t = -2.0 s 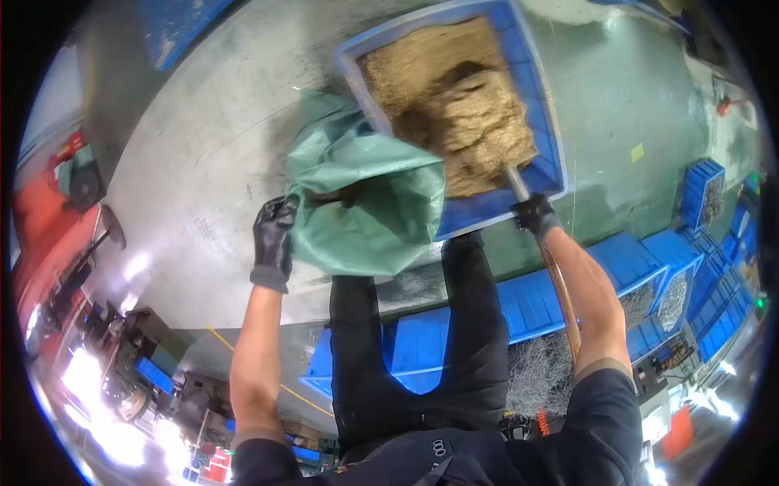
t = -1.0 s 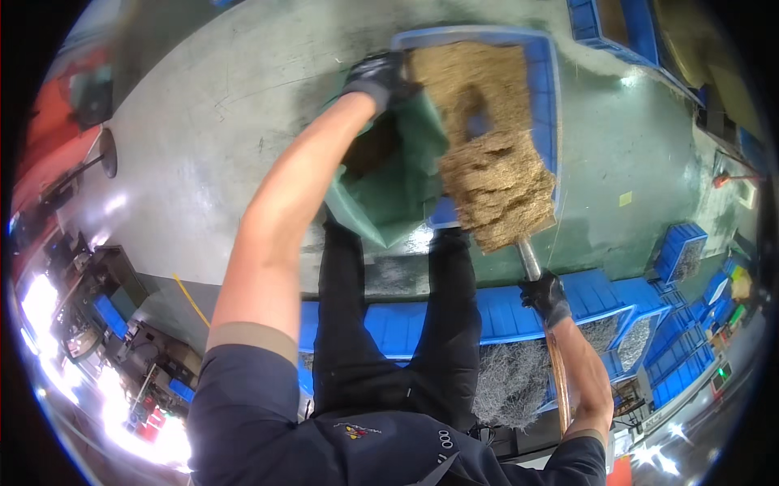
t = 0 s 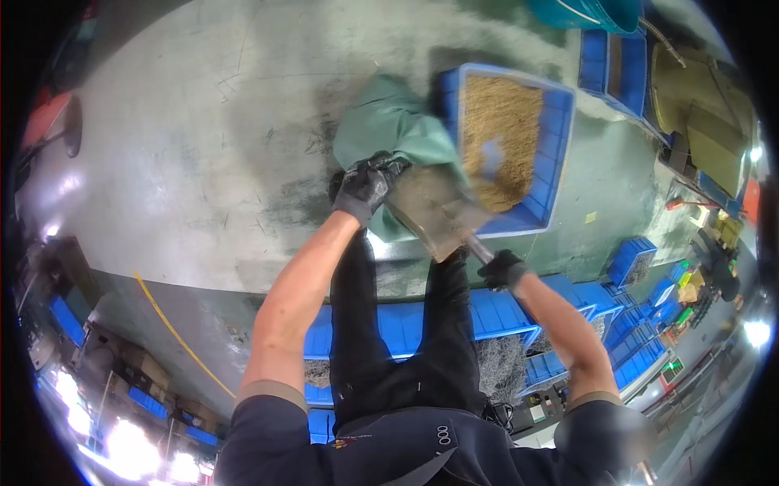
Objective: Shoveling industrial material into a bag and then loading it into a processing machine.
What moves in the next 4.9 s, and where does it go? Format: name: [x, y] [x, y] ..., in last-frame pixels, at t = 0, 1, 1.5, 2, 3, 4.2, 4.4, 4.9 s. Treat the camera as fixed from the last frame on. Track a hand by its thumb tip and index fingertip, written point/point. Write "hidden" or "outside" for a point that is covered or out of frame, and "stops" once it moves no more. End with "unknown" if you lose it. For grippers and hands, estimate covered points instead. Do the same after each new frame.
green woven sack: [392, 140] [440, 159] [449, 159] [442, 166] [444, 169] [400, 150] [381, 142] [400, 156]
metal shovel with wooden handle: [508, 277] [500, 257] [478, 202] [473, 201] [518, 255] [504, 256] [526, 286] [542, 309]
left hand: [390, 166]/[394, 162] [367, 143]/[372, 148] [367, 146]/[373, 149] [373, 158]/[375, 163] [381, 154]/[383, 150] [401, 177]/[406, 168] [386, 159]/[387, 158] [372, 163]/[372, 161]
right hand: [480, 273]/[485, 277] [481, 255]/[481, 261] [462, 166]/[468, 173] [457, 173]/[466, 170] [502, 231]/[503, 237] [456, 229]/[460, 234] [489, 271]/[492, 273] [514, 294]/[513, 294]

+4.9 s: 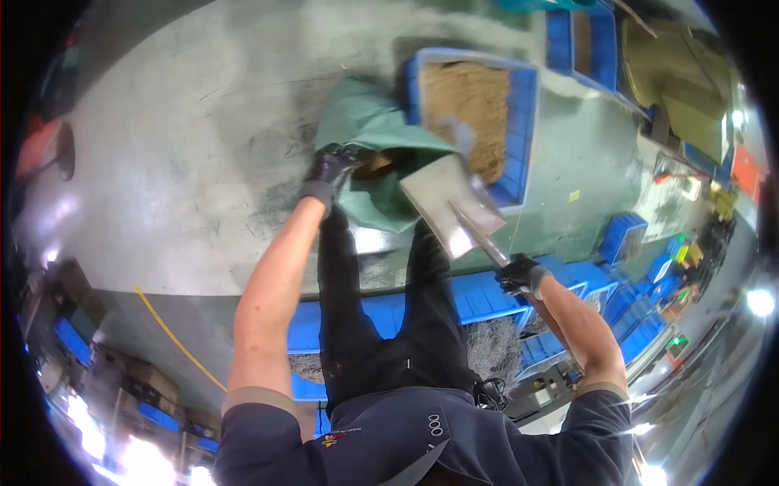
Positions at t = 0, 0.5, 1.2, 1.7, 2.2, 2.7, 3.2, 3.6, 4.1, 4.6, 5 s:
green woven sack: [375, 148] [405, 164] [405, 164] [405, 164] [403, 162] [416, 162] [382, 150] [369, 127] [366, 135] [386, 160] [389, 162]
metal shovel with wooden handle: [526, 289] [502, 239] [495, 181] [497, 191] [503, 221] [528, 268] [512, 293] [488, 244] [516, 255] [591, 232] [579, 184]
left hand: [349, 156]/[350, 154] [397, 110]/[374, 88] [466, 62]/[452, 46] [467, 60]/[454, 42] [448, 124]/[451, 96] [433, 118]/[425, 87] [352, 152]/[332, 150] [374, 155]/[370, 153] [361, 173]/[366, 164] [348, 158]/[346, 159] [357, 235]/[351, 226]
right hand: [497, 275]/[497, 276] [487, 242]/[488, 244] [480, 156]/[484, 159] [480, 154]/[481, 160] [494, 196]/[492, 199] [506, 251]/[511, 251] [500, 277]/[502, 278] [470, 241]/[476, 239] [494, 244]/[503, 234] [576, 222]/[578, 218] [540, 172]/[547, 168]

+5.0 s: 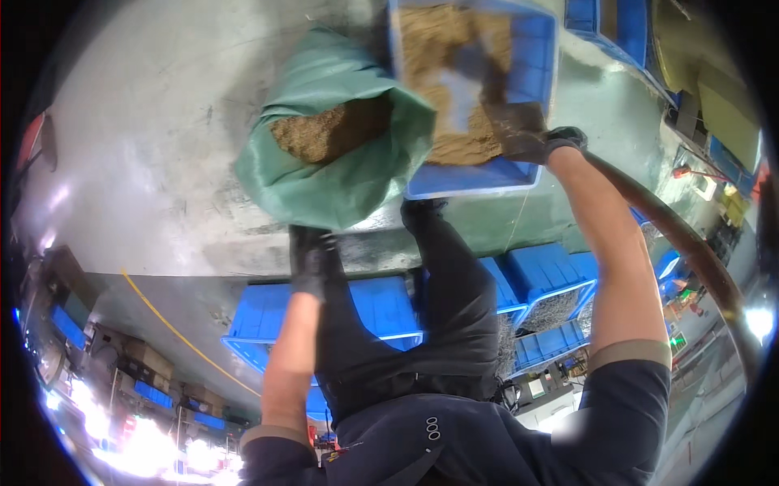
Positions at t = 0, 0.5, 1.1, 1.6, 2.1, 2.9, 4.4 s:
metal shovel with wooden handle: [590, 160] [573, 164] [537, 163] [543, 167] [524, 161] [536, 279] [532, 272]
left hand: [304, 226]/[300, 214] [385, 190]/[394, 175] [391, 195]/[396, 174] [401, 187]/[394, 172] [395, 198]/[383, 190] [276, 184]/[271, 184] [251, 211]/[253, 193]
right hand: [542, 142]/[550, 137] [534, 154]/[533, 150] [493, 142]/[493, 139] [497, 152]/[498, 148] [499, 147]/[499, 143] [518, 262]/[525, 257] [517, 263]/[519, 255]

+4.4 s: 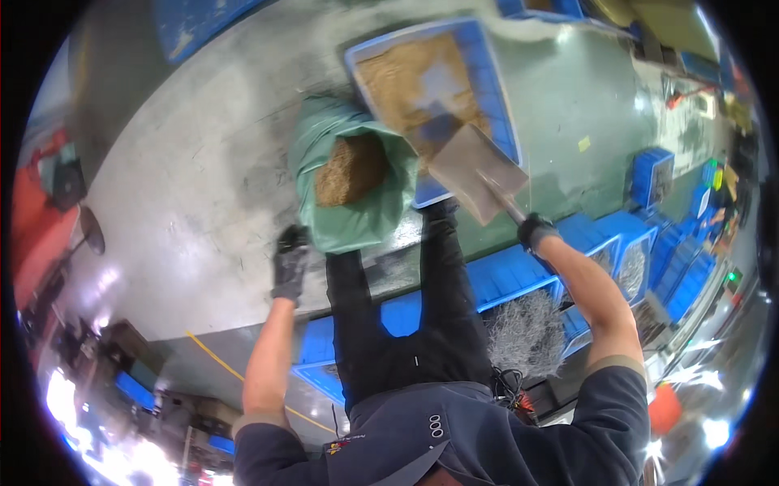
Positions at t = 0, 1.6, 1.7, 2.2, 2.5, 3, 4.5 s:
green woven sack: [349, 174] [349, 174] [349, 174] [346, 181] [350, 177] [338, 149] [345, 177]
metal shovel with wooden handle: [538, 237] [436, 162] [450, 170] [511, 222] [519, 260] [488, 221] [511, 216]
left hand: [300, 240]/[298, 228] [354, 61]/[344, 45] [358, 77]/[346, 56] [363, 125]/[354, 116] [360, 128]/[346, 118] [310, 176]/[307, 179] [320, 185]/[318, 185]
right hand: [522, 233]/[524, 226] [416, 140]/[419, 146] [432, 146]/[436, 150] [490, 207]/[496, 206] [494, 242]/[501, 238] [467, 229]/[472, 229] [493, 209]/[489, 212]

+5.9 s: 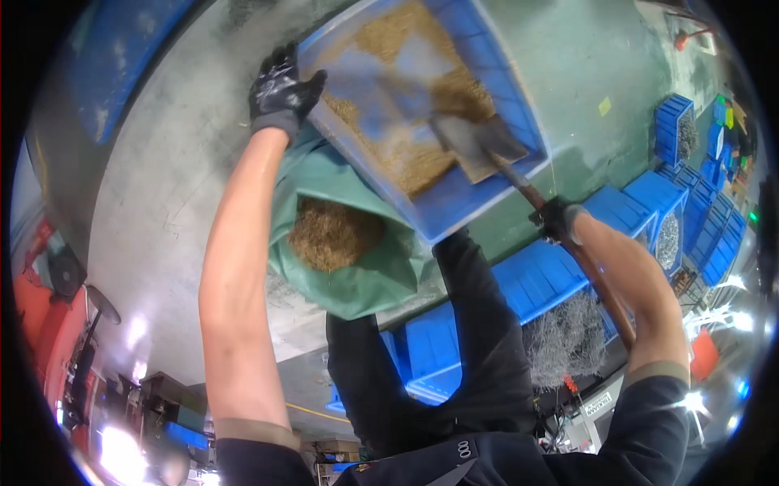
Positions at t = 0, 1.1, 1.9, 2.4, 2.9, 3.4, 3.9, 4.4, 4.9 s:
green woven sack: [341, 231] [341, 231] [334, 205] [321, 190] [318, 199] [326, 200] [341, 207] [342, 217] [347, 213]
metal shovel with wooden handle: [548, 213] [516, 149] [559, 260] [528, 285] [566, 250] [611, 322] [555, 201] [500, 134] [538, 211]
left hand: [323, 66]/[294, 40] [360, 30]/[333, 7] [311, 257]/[288, 255] [328, 277]/[320, 270] [331, 280]/[325, 272] [320, 282]/[320, 274] [324, 273]/[316, 272] [318, 295]/[292, 280] [316, 219]/[299, 200]
right hand: [530, 219]/[535, 223] [485, 135]/[488, 134] [550, 270]/[556, 267] [511, 290]/[520, 287] [554, 268]/[558, 261] [607, 350]/[597, 349] [566, 218]/[545, 216] [486, 135]/[499, 133] [424, 250]/[430, 238]

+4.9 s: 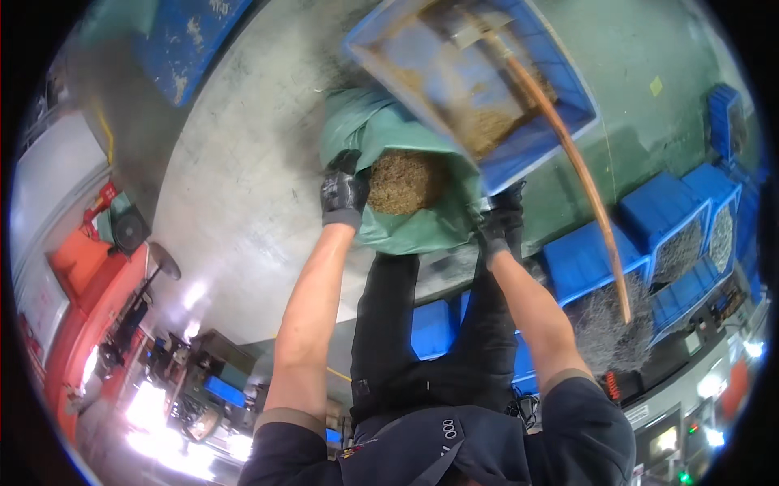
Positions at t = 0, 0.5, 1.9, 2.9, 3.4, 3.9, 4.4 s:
green woven sack: [399, 174] [406, 176] [317, 223] [408, 356] [446, 309] [431, 311] [447, 294]
left hand: [368, 167]/[354, 151] [344, 151]/[343, 141] [230, 228]/[226, 221] [378, 342]/[383, 346] [458, 269]/[454, 263] [374, 213]/[382, 203] [240, 97]/[252, 97]
right hand: [470, 211]/[477, 202] [477, 213]/[477, 206] [361, 270]/[358, 257] [414, 390]/[407, 388] [446, 336]/[444, 327] [413, 379]/[409, 370] [458, 340]/[467, 334]

